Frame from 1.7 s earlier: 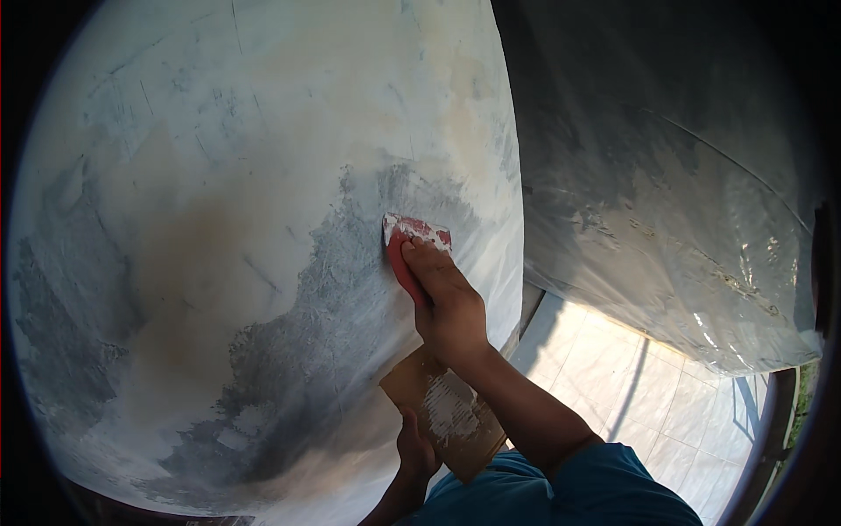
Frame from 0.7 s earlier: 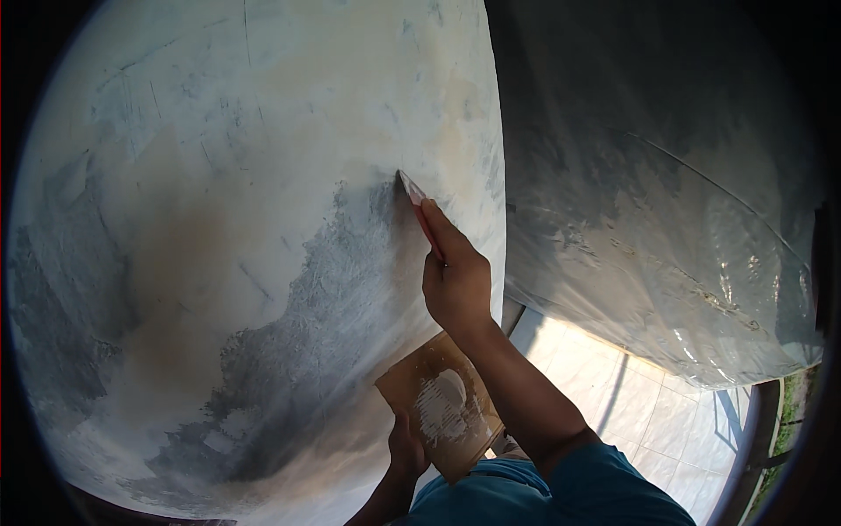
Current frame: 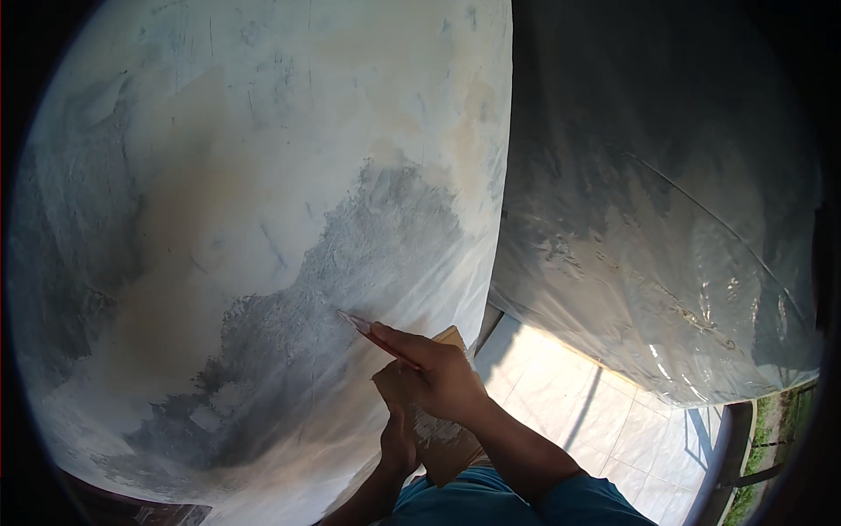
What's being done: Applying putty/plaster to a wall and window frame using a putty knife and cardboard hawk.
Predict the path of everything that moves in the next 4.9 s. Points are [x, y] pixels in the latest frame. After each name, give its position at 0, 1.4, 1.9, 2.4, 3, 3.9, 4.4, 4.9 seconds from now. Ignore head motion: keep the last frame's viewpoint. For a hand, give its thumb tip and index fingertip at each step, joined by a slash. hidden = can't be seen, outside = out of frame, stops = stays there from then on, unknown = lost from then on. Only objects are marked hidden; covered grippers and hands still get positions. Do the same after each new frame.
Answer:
red putty knife: [376, 338] [468, 491] outside outside outside outside outside outside
cardboard piece with putty: [434, 418] [408, 507] outside outside outside outside outside outside
left hand: [389, 401]/[416, 390] outside/[399, 497] outside/[355, 523] outside outside outside outside unknown
right hand: [408, 362]/[385, 324] [476, 489]/[468, 475] outside/[409, 521] outside outside outside outside outside

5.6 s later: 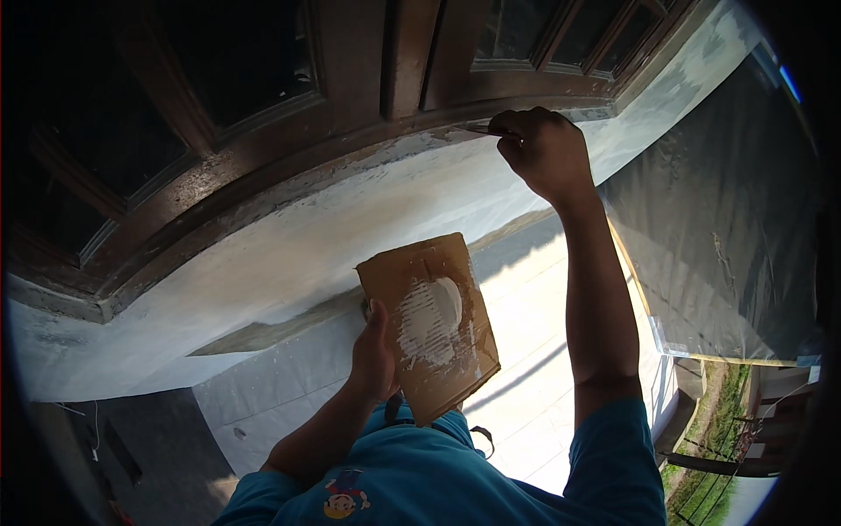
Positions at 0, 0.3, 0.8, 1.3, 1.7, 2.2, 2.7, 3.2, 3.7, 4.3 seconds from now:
red putty knife: [484, 130] [482, 135] [461, 191] [473, 162] [499, 206] [439, 370] [416, 380] [438, 349] [427, 333] [458, 315]
cardboard piece with putty: [430, 325] [425, 321] [418, 318] [410, 326] [399, 320] [359, 360] [379, 360] [391, 348] [386, 328] [405, 308]
left hand: [372, 302]/[415, 294] [369, 297]/[410, 288] [360, 292]/[402, 285] [351, 304]/[390, 292] [334, 305]/[370, 293] [318, 343]/[339, 340] [342, 360]/[367, 351] [341, 337]/[374, 327] [344, 310]/[377, 308] [368, 294]/[399, 292]
right hand: [502, 143]/[493, 133] [497, 148]/[490, 138] [488, 188]/[482, 183] [483, 179]/[474, 174] [515, 228]/[508, 217] [457, 370]/[451, 361] [425, 378]/[429, 367] [451, 344]/[451, 335] [445, 331]/[449, 320] [476, 311]/[482, 300]

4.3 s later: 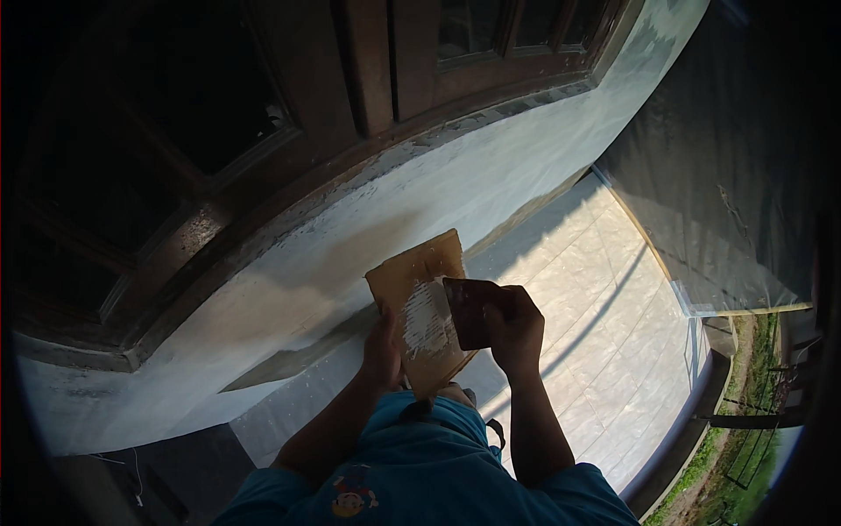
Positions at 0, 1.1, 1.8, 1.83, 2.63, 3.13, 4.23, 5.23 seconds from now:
red putty knife: [473, 312] [503, 299] [501, 296] [501, 296] [505, 297] [523, 298] [522, 290] [529, 288]
cardboard piece with putty: [420, 313] [457, 310] [456, 308] [456, 309] [460, 306] [461, 303] [467, 300] [477, 305]
left hand: [383, 305]/[413, 298] [421, 299]/[444, 289] [417, 297]/[446, 284] [417, 297]/[445, 284] [418, 296]/[445, 282] [417, 302]/[442, 287] [441, 304]/[455, 306] [447, 307]/[453, 308]
right hand: [489, 306]/[495, 294] [518, 289]/[517, 280] [518, 286]/[519, 275] [518, 286]/[519, 275] [522, 285]/[519, 277] [539, 286]/[535, 277] [525, 289]/[531, 284] [543, 285]/[545, 275]

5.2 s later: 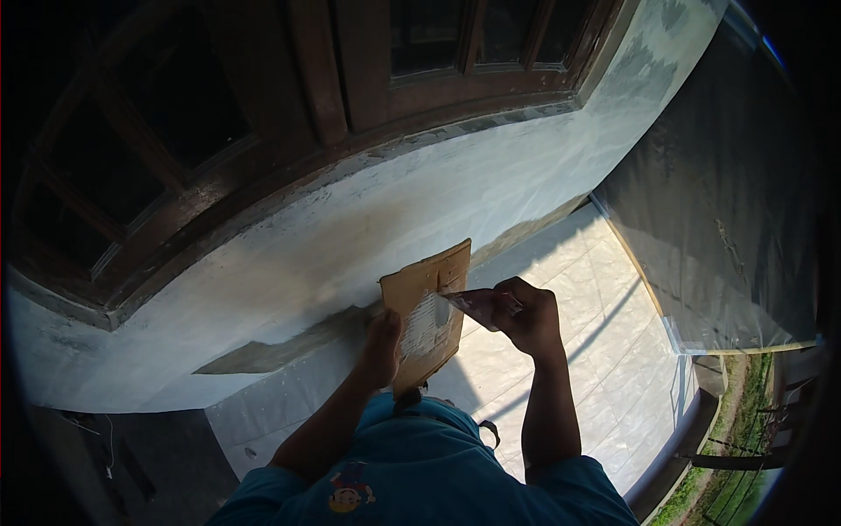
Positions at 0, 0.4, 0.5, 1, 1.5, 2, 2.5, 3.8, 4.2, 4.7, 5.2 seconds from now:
red putty knife: [477, 305] [480, 305] [477, 308] [491, 330] [534, 331] [634, 295] [610, 150] [598, 124] stops
cardboard piece with putty: [426, 317] [426, 320] [426, 324] [436, 326] [494, 322] [565, 280] [566, 253] [564, 227] stops
left hand: [392, 314]/[405, 318] [393, 316]/[417, 325] [391, 317]/[414, 322] [408, 338]/[419, 321] [472, 318]/[479, 309] [539, 260]/[550, 261] [542, 236]/[551, 240] [549, 209]/[559, 222] stops
right hand: [491, 303]/[496, 294] [494, 304]/[496, 297] [492, 307]/[493, 300] [504, 326]/[505, 317] [551, 331]/[551, 324] [644, 298]/[644, 291] [610, 172]/[607, 149] [592, 134]/[585, 120] stops

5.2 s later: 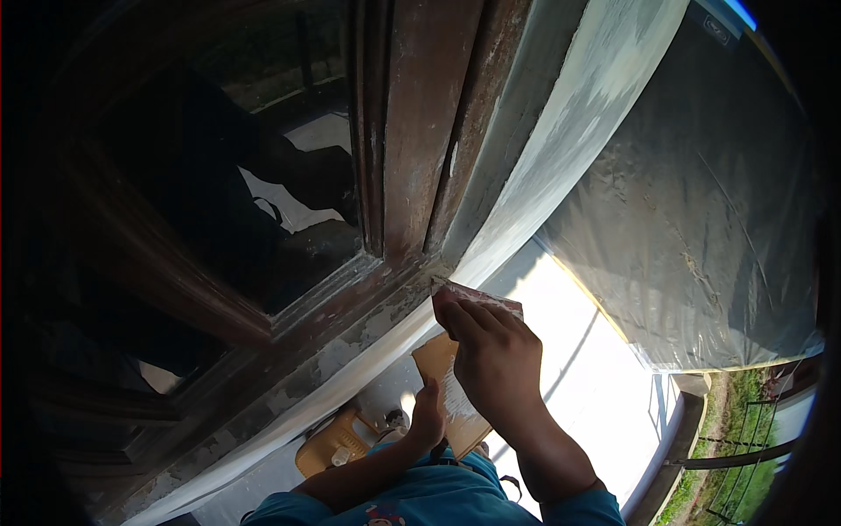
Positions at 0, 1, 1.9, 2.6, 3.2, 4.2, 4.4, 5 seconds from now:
red putty knife: [476, 296] [482, 292] [478, 293] [470, 299] [487, 290] [479, 293] [453, 342] [520, 377]
cardboard piece with putty: [453, 392] [452, 391] [450, 388] [447, 393] [454, 390] [448, 391] [446, 386] [472, 363]
left hand: [427, 376]/[453, 379] [425, 372]/[452, 375] [423, 375]/[448, 376] [435, 376]/[448, 371] [433, 375]/[452, 376] [429, 371]/[450, 365] [435, 377]/[449, 364] [431, 350]/[461, 343]
right hand: [470, 323]/[448, 301] [468, 320]/[451, 300] [465, 325]/[451, 299] [446, 331]/[435, 307] [470, 322]/[452, 297] [456, 330]/[443, 303] [468, 361]/[450, 341] [532, 377]/[531, 367]

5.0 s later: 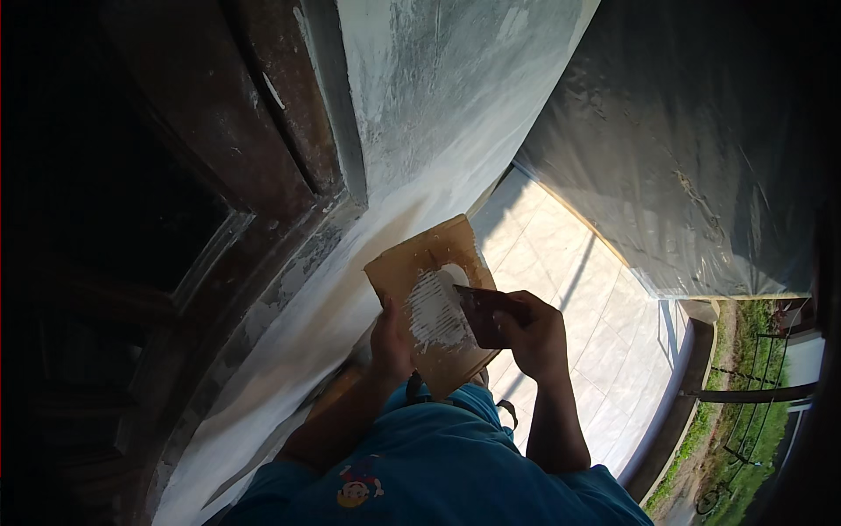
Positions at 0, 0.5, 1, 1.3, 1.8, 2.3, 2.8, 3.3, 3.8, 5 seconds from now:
red putty knife: [488, 316] [535, 287] [575, 262] [574, 257] [583, 245] [579, 248] [575, 251] [580, 249] [572, 255] [565, 247]
cardboard piece with putty: [435, 305] [481, 278] [517, 265] [529, 254] [534, 238] [531, 250] [529, 240] [535, 245] [534, 244] [526, 241]
left hand: [386, 296]/[422, 284] [432, 266]/[463, 254] [469, 244]/[492, 236] [486, 231]/[508, 226] [501, 221]/[522, 217] [494, 225]/[512, 225] [497, 222]/[516, 218] [496, 221]/[516, 219] [502, 225]/[521, 219] [496, 235]/[511, 228]
right hand: [501, 316]/[500, 304] [548, 283]/[545, 273] [587, 255]/[580, 246] [585, 247]/[580, 239] [592, 240]/[588, 232] [589, 240]/[584, 233] [584, 244]/[578, 237] [591, 239]/[584, 234] [584, 247]/[577, 240] [575, 241]/[568, 232]

